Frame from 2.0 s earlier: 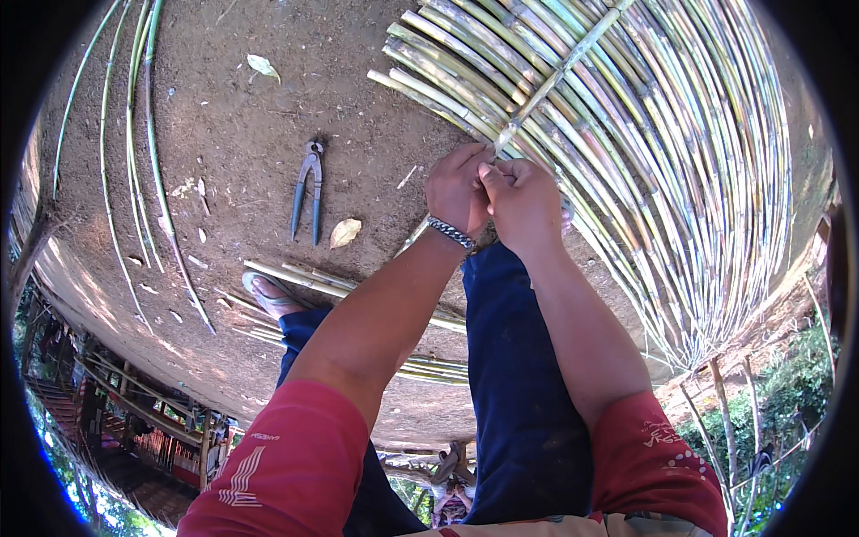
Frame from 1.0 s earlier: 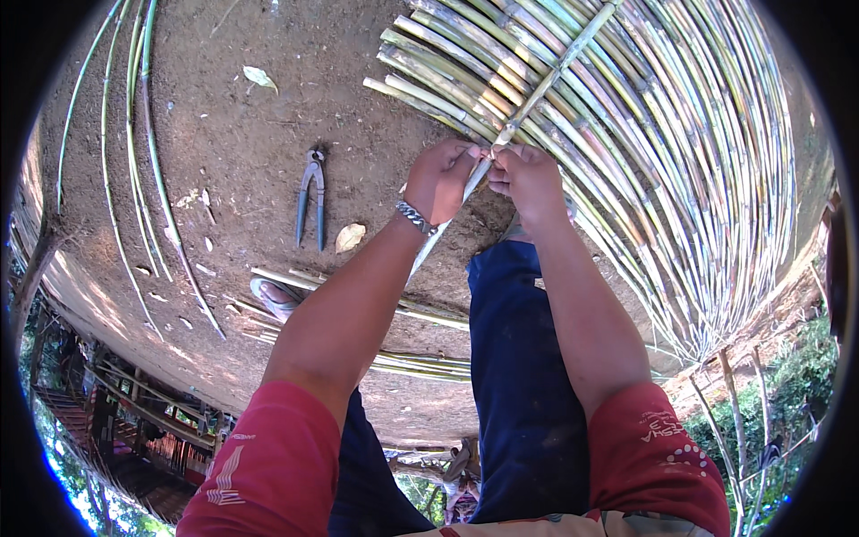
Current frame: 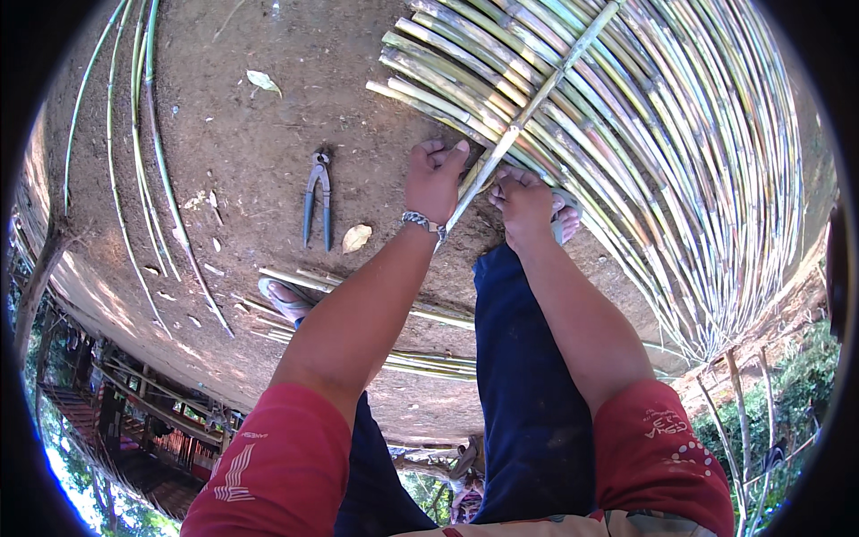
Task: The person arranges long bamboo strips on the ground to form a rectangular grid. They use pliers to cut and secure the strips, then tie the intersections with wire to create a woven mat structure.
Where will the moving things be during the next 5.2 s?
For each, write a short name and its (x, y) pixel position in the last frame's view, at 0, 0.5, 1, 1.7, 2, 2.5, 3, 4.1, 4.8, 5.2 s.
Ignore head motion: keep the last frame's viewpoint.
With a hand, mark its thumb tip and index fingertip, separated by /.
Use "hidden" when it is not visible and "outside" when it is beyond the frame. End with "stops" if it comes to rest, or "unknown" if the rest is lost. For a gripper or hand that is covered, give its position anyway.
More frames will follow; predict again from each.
left hand: (457, 147)/(446, 147) (476, 167)/(470, 172) (461, 171)/(459, 170) (468, 149)/(476, 154) (477, 161)/(476, 158) (487, 163)/(474, 171) (481, 175)/(480, 178) (465, 172)/(469, 173) (466, 154)/(471, 159) (483, 134)/(486, 135)
right hand: (499, 172)/(497, 169) (503, 180)/(499, 180) (504, 185)/(497, 182) (511, 182)/(506, 177) (510, 174)/(503, 177) (496, 181)/(497, 188) (480, 207)/(488, 191) (489, 171)/(492, 178) (508, 172)/(508, 168) (502, 169)/(504, 163)

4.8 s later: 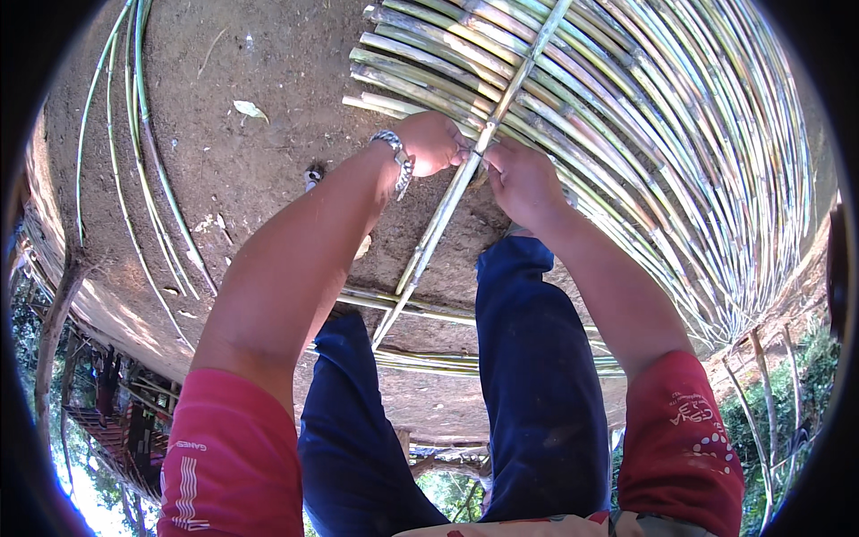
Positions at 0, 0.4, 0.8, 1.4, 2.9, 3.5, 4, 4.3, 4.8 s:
metal pliers with dark blue handles: (314, 177) (314, 177) (314, 177) (314, 177) (314, 177) (330, 180) (330, 183) (322, 195) (353, 325)
left hand: (454, 155)/(460, 160) (468, 134)/(472, 134) (466, 189)/(455, 171) (475, 189)/(469, 147) (443, 190)/(424, 161) (339, 196)/(317, 184) (339, 198)/(316, 181) (335, 212)/(316, 198) (366, 322)/(361, 313)
right hand: (496, 169)/(495, 165) (490, 166)/(491, 161) (484, 166)/(494, 168) (498, 154)/(486, 163) (504, 156)/(520, 138) (448, 246)/(459, 223) (434, 257)/(441, 236) (433, 260)/(444, 234) (431, 354)/(429, 307)

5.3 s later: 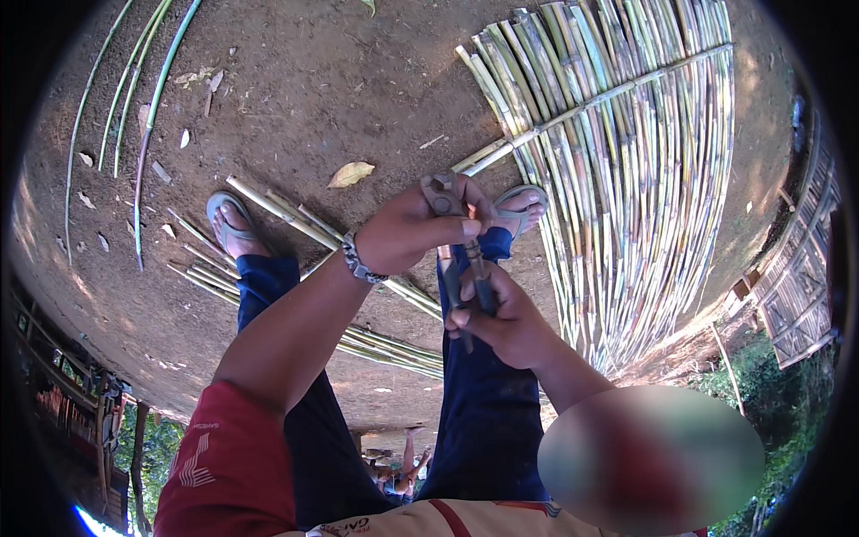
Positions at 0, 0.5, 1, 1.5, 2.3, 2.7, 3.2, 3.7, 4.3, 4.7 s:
metal pliers with dark blue handles: (459, 252) (559, 185) (551, 175) (548, 174) (561, 165) (550, 176) (560, 167) (562, 146) (562, 159) (570, 184)
left hand: (465, 224)/(469, 220) (463, 189)/(458, 170) (461, 185)/(466, 168) (464, 184)/(467, 167) (491, 163)/(494, 146) (491, 165)/(491, 146) (484, 165)/(495, 143) (479, 167)/(493, 147) (557, 154)/(554, 166) (547, 143)/(556, 155)
right hand: (460, 315)/(467, 296) (582, 229)/(584, 208) (577, 216)/(580, 198) (583, 203)/(579, 186) (600, 181)/(594, 166) (589, 203)/(589, 182) (604, 192)/(601, 173) (608, 153)/(594, 136) (594, 177)/(591, 168) (587, 211)/(584, 200)

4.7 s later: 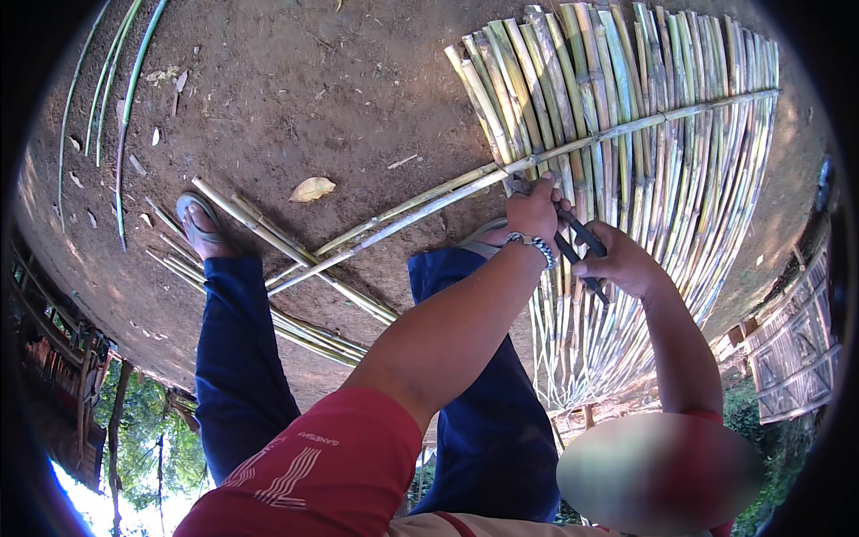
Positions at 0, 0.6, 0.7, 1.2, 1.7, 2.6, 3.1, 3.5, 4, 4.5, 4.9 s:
metal pliers with dark blue handles: (561, 228) (562, 229) (561, 220) (564, 195) (546, 243) (563, 214) (568, 201) (563, 191) (544, 238) (561, 207) (570, 193)
left hand: (543, 173)/(551, 189) (561, 183)/(561, 201) (556, 179)/(559, 194) (557, 174)/(572, 190) (553, 201)/(563, 219) (555, 179)/(569, 194) (561, 173)/(581, 190) (558, 169)/(572, 184) (549, 198)/(561, 222) (559, 196)/(565, 209) (494, 179)/(481, 167)
right hand: (575, 266)/(576, 247) (575, 270)/(579, 260) (578, 276)/(592, 232) (604, 216)/(596, 195) (556, 277)/(557, 271) (602, 262)/(595, 225) (611, 232)/(607, 202) (607, 214)/(600, 191) (564, 262)/(549, 280) (601, 244)/(606, 217) (615, 217)/(614, 196)

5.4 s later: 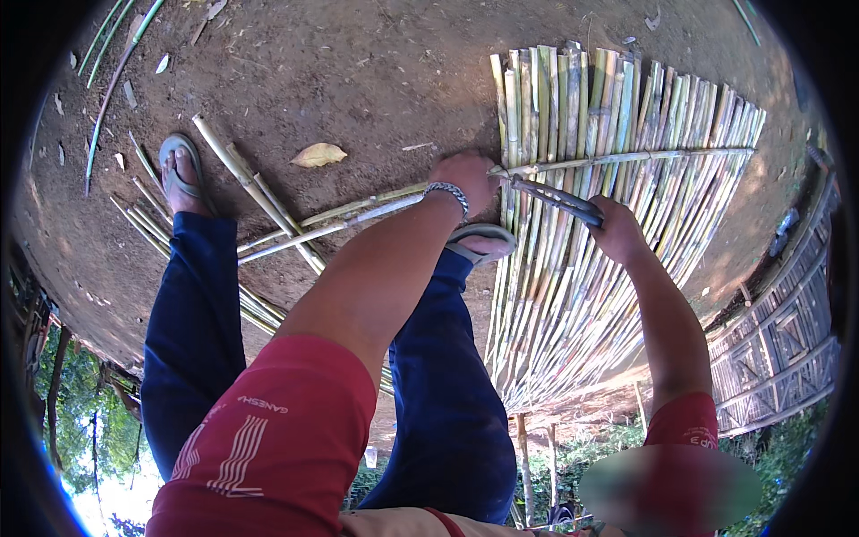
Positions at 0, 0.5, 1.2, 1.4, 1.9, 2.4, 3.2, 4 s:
metal pliers with dark blue handles: (557, 200) (540, 235) (549, 214) (548, 213) (555, 209) (549, 215) (555, 208) (543, 216)
left hand: (498, 180)/(486, 170) (511, 206)/(497, 189) (554, 196)/(548, 201) (554, 195)/(550, 202) (557, 194)/(559, 201) (553, 201)/(549, 204) (554, 197)/(545, 206) (548, 193)/(556, 209)
right hand: (587, 223)/(591, 210) (559, 261)/(544, 272) (580, 262)/(578, 246) (577, 261)/(576, 250) (582, 253)/(576, 232) (576, 258)/(576, 238) (581, 241)/(576, 215) (570, 273)/(584, 242)

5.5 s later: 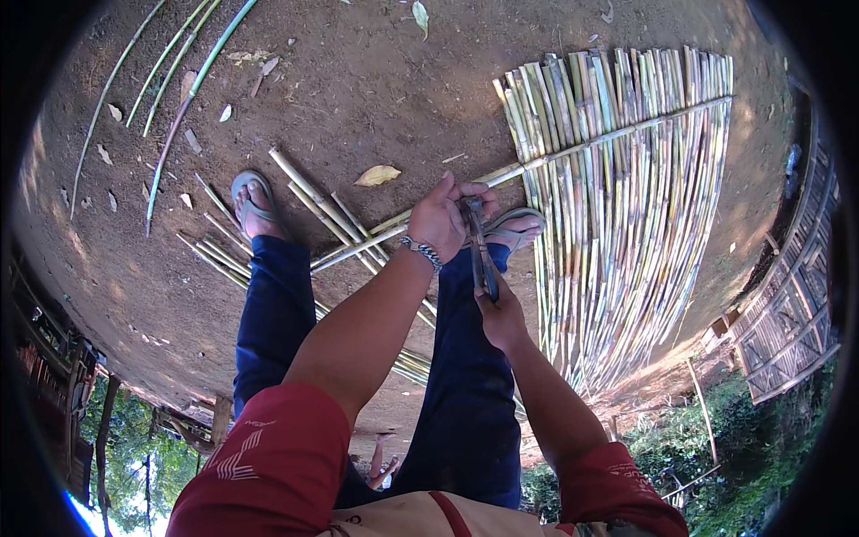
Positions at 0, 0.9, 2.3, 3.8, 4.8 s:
metal pliers with dark blue handles: (479, 250) (529, 215) (546, 319) (649, 358) hidden
left hand: (445, 170)/(481, 188) (407, 193)/(405, 184) (316, 230)/(327, 227) unknown
right hand: (476, 292)/(487, 258) (530, 242)/(536, 227) (524, 340)/(525, 339) (594, 420)/(593, 409) unknown

